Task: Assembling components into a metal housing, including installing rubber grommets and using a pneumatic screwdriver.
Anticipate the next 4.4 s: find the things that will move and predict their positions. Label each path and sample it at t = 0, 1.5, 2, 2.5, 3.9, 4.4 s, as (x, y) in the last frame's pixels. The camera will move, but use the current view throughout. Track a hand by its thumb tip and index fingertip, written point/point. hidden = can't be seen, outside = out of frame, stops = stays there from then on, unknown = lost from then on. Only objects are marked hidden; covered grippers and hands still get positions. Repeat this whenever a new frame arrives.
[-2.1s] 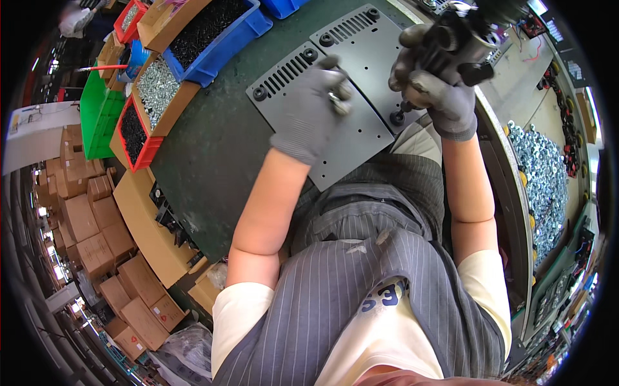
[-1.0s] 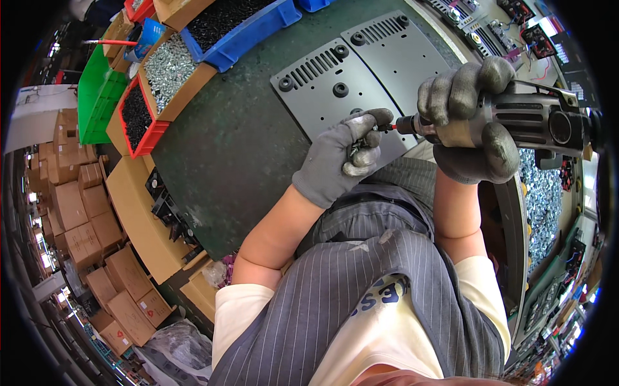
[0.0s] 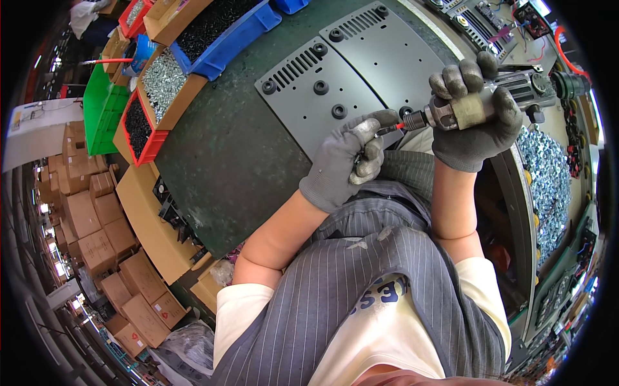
pneumatic screwdriver: (484, 104) (444, 91) (469, 81) (447, 66) (453, 80) (432, 133)
round black rubber foot: (320, 88) (320, 88) (320, 88) (320, 88) (316, 88) (312, 147)
small silver screws: (359, 161) hidden (316, 122) (318, 144) hidden hidden
left hand: (370, 121)/(395, 118) (352, 106)/(368, 100) (315, 94)/(332, 89) (321, 111)/(339, 101) (328, 99)/(343, 91) (322, 154)/(316, 134)
right hand: (513, 108)/(493, 58) (406, 117)/(409, 71) (474, 93)/(456, 32) (473, 82)/(438, 11) (485, 70)/(454, 35) (431, 135)/(414, 78)

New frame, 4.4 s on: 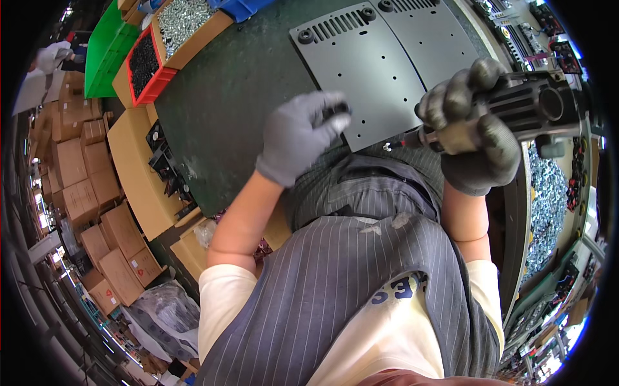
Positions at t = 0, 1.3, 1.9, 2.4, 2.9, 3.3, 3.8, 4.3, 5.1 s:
pneumatic screwdriver: (488, 121) (459, 107) (447, 79) (393, 107) (338, 97) (356, 84) (356, 87) (357, 87) (363, 89)
round black rubber foot: (339, 109) (361, 139) stops
left hand: (347, 119)/(343, 98) (281, 68)/(280, 54) (185, 3)/(180, 1) (356, 115)/(357, 72) (312, 74)/(317, 55) (153, 78)/(141, 70) (137, 61)/(138, 61) (130, 67)/(139, 66) (167, 57)/(179, 47)
right hand: (487, 122)/(482, 64) (430, 140)/(425, 73) (440, 92)/(430, 53) (367, 116)/(367, 64) (357, 134)/(341, 117) (371, 119)/(359, 95) (367, 118)/(356, 97) (368, 116)/(358, 99) (375, 123)/(362, 100)

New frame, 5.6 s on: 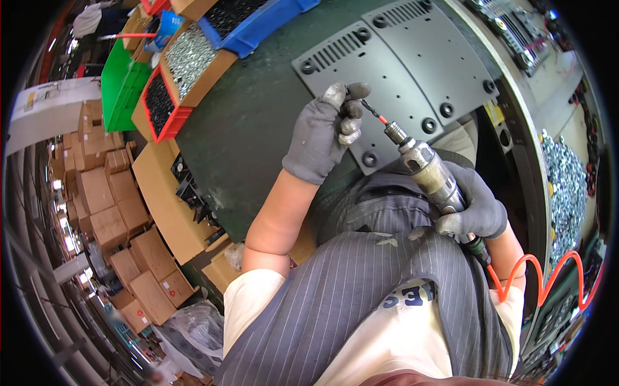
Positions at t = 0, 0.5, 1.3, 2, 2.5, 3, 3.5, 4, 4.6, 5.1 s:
pneumatic screwdriver: (433, 179) (467, 193) (467, 192) (468, 196) (467, 191) (469, 186) (465, 188) (422, 173) (424, 181) (463, 172)
gray vented metal housing panel: (372, 92) (372, 92) (372, 92) (372, 92) (372, 92) (372, 92) (372, 92) (372, 92) (372, 92) (360, 107)
round black rubber foot: (428, 125) (428, 125) (428, 125) (428, 125) (428, 125) (428, 125) (428, 125) (428, 125) (428, 125) (421, 99)
small black screw: (365, 103) (416, 107) (430, 116) hidden hidden hidden hidden hidden (351, 107) hidden
left hand: (338, 85)/(365, 89) (413, 91)/(425, 109) (427, 97)/(443, 114) (355, 79)/(367, 57) (371, 77)/(385, 69) (373, 81)/(384, 69) (372, 78)/(390, 82) (344, 92)/(362, 95) (375, 199)/(363, 190) (376, 190)/(360, 181)
right hand: (442, 230)/(424, 175) (464, 240)/(451, 189) (462, 233)/(454, 186) (464, 230)/(459, 195) (462, 223)/(458, 186) (464, 217)/(462, 180) (463, 229)/(452, 181) (430, 217)/(412, 169) (432, 228)/(412, 176) (463, 220)/(440, 168)

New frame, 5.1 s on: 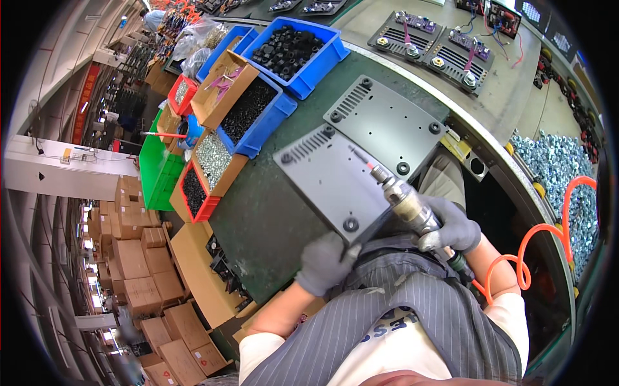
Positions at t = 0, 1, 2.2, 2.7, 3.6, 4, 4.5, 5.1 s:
pneumatic screwdriver: (413, 210) (410, 202) (509, 199) (492, 152) stops
gray vented metal housing panel: (337, 183) (327, 140) (331, 140) (332, 137) (323, 146) (294, 174) (312, 166) (312, 154)
gray vented metal housing panel: (385, 124) (385, 124) (385, 124) (385, 124) (385, 124) (410, 126) (365, 116) (368, 102)
round black rubber foot: (375, 164) (350, 128) (346, 131) (347, 132) hidden hidden hidden hidden
left hand: (360, 245)/(348, 241) (344, 170)/(331, 159) (343, 173)/(328, 162) (343, 172)/(331, 161) (312, 225)/(301, 216) (317, 224)/(303, 205) (344, 214)/(342, 204) (338, 205)/(330, 195)
right hand: (424, 249)/(403, 214) (426, 245)/(414, 210) (505, 188)/(504, 197) (509, 174)/(492, 179) (414, 193)/(406, 190) (450, 189)/(443, 144) (411, 110)/(409, 96) (551, 163)/(549, 146)

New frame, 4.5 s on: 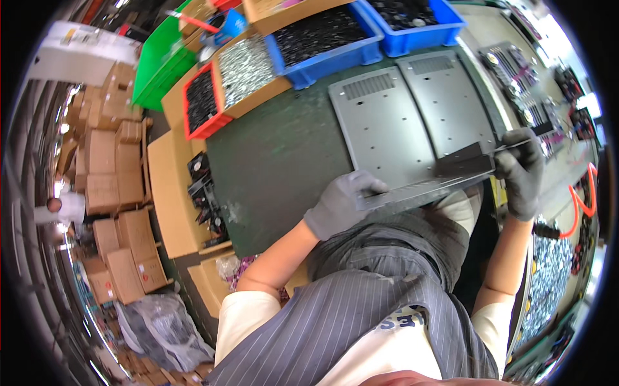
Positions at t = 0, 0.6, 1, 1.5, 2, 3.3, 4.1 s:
gray vented metal housing panel: (385, 140) (403, 131) (397, 137) stops
gray vented metal housing panel: (450, 116) (470, 112) (470, 112) (470, 112) (470, 112) (470, 112) (479, 127)
red and black rocker switch: hidden hidden hidden hidden hidden (527, 149) (521, 112)
left hand: (382, 202)/(385, 190) (379, 188)/(377, 174) (367, 183)/(360, 159) (341, 183)/(331, 165) (341, 224)/(341, 216) (492, 215)/(504, 201) (526, 129)/(508, 99)
right hand: (506, 153)/(509, 137) (557, 261)/(562, 248) (531, 217)/(532, 215) (559, 198)/(567, 198) (568, 183)/(576, 183) (528, 178)/(544, 164) (535, 119)/(544, 97)

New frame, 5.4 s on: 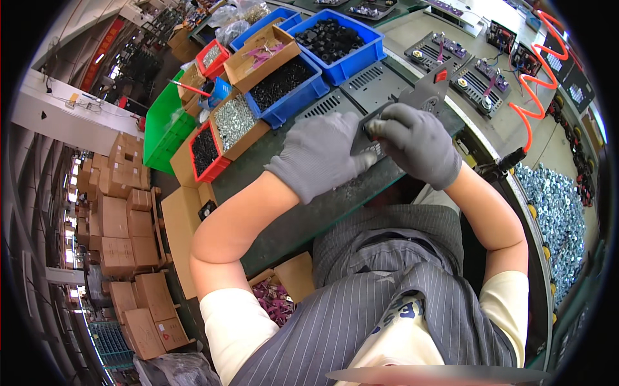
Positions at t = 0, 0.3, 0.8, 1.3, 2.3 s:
gray vented metal housing panel: (334, 121) (345, 119) (349, 118) (342, 144) (342, 144)
red and black rocker switch: (372, 130) (379, 126) (377, 121) (375, 178) hidden
left hand: (370, 152)/(352, 124) (373, 133)/(355, 125) (371, 130)/(351, 130) (305, 218)/(292, 203) (321, 207)/(305, 194)
right hand: (390, 142)/(379, 128) (392, 118)/(386, 95) (391, 124)/(393, 106) (408, 175)/(411, 167) (404, 170)/(412, 158)

